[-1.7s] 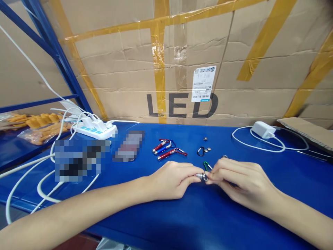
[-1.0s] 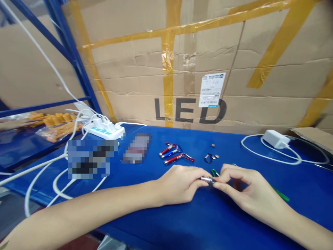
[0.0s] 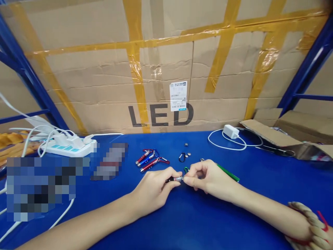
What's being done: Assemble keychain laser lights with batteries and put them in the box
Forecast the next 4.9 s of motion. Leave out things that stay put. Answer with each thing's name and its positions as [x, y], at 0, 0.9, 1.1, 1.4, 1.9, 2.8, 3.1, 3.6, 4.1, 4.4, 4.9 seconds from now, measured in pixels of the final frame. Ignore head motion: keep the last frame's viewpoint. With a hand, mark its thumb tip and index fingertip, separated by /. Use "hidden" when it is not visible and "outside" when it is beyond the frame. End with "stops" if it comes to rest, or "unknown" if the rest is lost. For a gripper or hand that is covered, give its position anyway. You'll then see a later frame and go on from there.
small silver end cap: [183, 179] [185, 174] [182, 175] [185, 183] [182, 186] [196, 157] [190, 161] stops
small silver end cap: [200, 161] [200, 161] [200, 161] [200, 161] [200, 161] [201, 160] [202, 160] [197, 157] [191, 167] [186, 165] [185, 166]
left hand: [178, 180]/[182, 181] [175, 175]/[184, 174] [175, 176]/[184, 178] [179, 182]/[185, 189] [179, 186]/[178, 192] [179, 178]/[186, 173] [180, 179]/[187, 174] [179, 176]/[186, 172] stops
right hand: [180, 181]/[189, 185] [183, 179]/[185, 170] [190, 176]/[186, 175] [189, 180]/[187, 185] [177, 190]/[192, 193] [196, 151]/[201, 160] [197, 162]/[200, 160] [194, 160]/[195, 159] [185, 172]/[183, 168] [187, 166]/[179, 163] [187, 168]/[178, 165]

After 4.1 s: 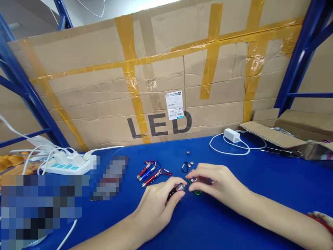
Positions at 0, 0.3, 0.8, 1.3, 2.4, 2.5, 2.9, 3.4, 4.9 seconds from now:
black laser light body: [173, 191] [174, 191] [174, 192] [173, 193] [184, 209] [185, 207] [178, 194] [177, 201] [171, 190]
small silver end cap: [193, 180] [188, 178] [187, 179] [189, 177] [194, 208] [193, 208] [187, 194] [190, 202] [186, 189]
left hand: [181, 189]/[187, 186] [181, 191]/[188, 186] [181, 191]/[187, 187] [183, 193]/[185, 184] [188, 211]/[201, 210] [187, 209]/[201, 211] [181, 192]/[188, 207] [186, 203]/[195, 205] [180, 189]/[187, 189]
right hand: [187, 186]/[186, 180] [190, 178]/[181, 176] [190, 181]/[180, 178] [188, 179]/[184, 176] [191, 218]/[198, 203] [189, 217]/[194, 199] [194, 193]/[191, 194] [193, 197]/[198, 207] [192, 194]/[185, 188]

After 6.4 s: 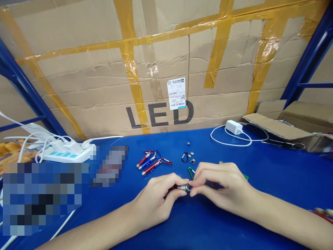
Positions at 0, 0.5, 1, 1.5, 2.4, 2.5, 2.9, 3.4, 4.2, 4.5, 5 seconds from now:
black laser light body: [177, 187] [178, 185] [176, 180] [178, 188] [179, 191] [179, 192] [180, 193] [179, 187] [179, 184] [179, 190] [179, 189]
small silver end cap: [189, 188] [188, 184] [188, 180] [190, 189] [193, 192] [193, 194] [192, 195] [189, 187] [190, 186] [190, 192] [190, 189]
left hand: [182, 188]/[189, 191] [183, 186]/[192, 184] [180, 179]/[190, 182] [183, 189]/[188, 193] [186, 193]/[195, 187] [187, 195]/[196, 188] [186, 196]/[195, 193] [186, 188]/[197, 182] [183, 184]/[193, 189] [184, 191]/[189, 198] [187, 192]/[197, 185]
right hand: [191, 185]/[195, 193] [180, 189]/[193, 191] [192, 181]/[188, 182] [194, 183]/[196, 193] [195, 193]/[199, 198] [194, 195]/[199, 200] [187, 199]/[196, 201] [182, 193]/[196, 197] [196, 181]/[194, 188] [190, 189]/[195, 195] [185, 192]/[194, 196]

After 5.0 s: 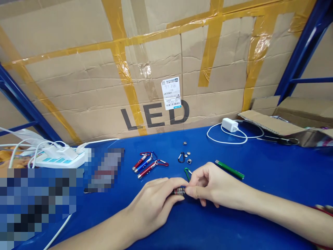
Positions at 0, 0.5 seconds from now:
black laser light body: [174, 192] [168, 182]
small silver end cap: [186, 191] [191, 162]
left hand: [182, 194]/[192, 187] [177, 182]/[183, 175]
right hand: [180, 195]/[190, 198] [189, 158]/[191, 162]

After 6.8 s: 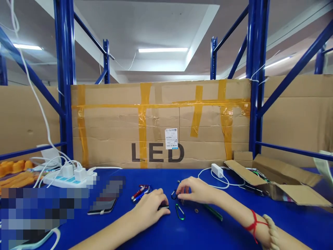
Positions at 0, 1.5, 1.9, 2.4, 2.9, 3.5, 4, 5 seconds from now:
black laser light body: [163, 206] [167, 217] [162, 204] [162, 206] [159, 199] [168, 209] [166, 210] [172, 208]
small silver end cap: [178, 181] [179, 184] [187, 187] [190, 190] [193, 188] [193, 189] [192, 186] [180, 196]
left hand: [168, 211]/[168, 207] [169, 213]/[171, 212] [163, 199]/[165, 204] [164, 200]/[164, 206] [163, 194]/[165, 202] [172, 204]/[172, 215] [171, 203]/[172, 211] [169, 207]/[174, 205]
right hand: [179, 197]/[176, 197] [180, 184]/[176, 185] [184, 187]/[185, 187] [185, 193]/[188, 190] [188, 192]/[191, 187] [189, 190]/[196, 193] [190, 185]/[193, 188] [180, 193]/[179, 197]

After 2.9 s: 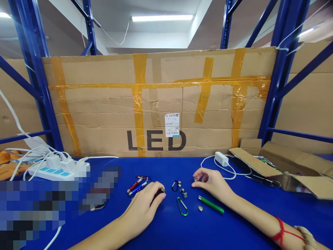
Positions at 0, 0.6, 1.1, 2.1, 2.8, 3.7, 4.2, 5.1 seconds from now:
black laser light body: [158, 192] [168, 204] [166, 204] [171, 202] [169, 210] [174, 234] [171, 219] [170, 223]
small silver end cap: [196, 179] [196, 181] [194, 177] [181, 192] [177, 207] [181, 231] [178, 217] [178, 219]
left hand: [163, 191]/[164, 199] [174, 204]/[174, 216] [172, 202]/[174, 211] [170, 206]/[175, 203] [169, 211]/[177, 210] [174, 225]/[175, 235] [171, 217]/[181, 216] [171, 221]/[178, 225]
right hand: [191, 184]/[194, 179] [192, 183]/[200, 186] [194, 177]/[196, 180] [183, 190]/[182, 195] [176, 202]/[179, 209] [178, 231]/[182, 232] [171, 220]/[184, 226] [181, 214]/[185, 227]

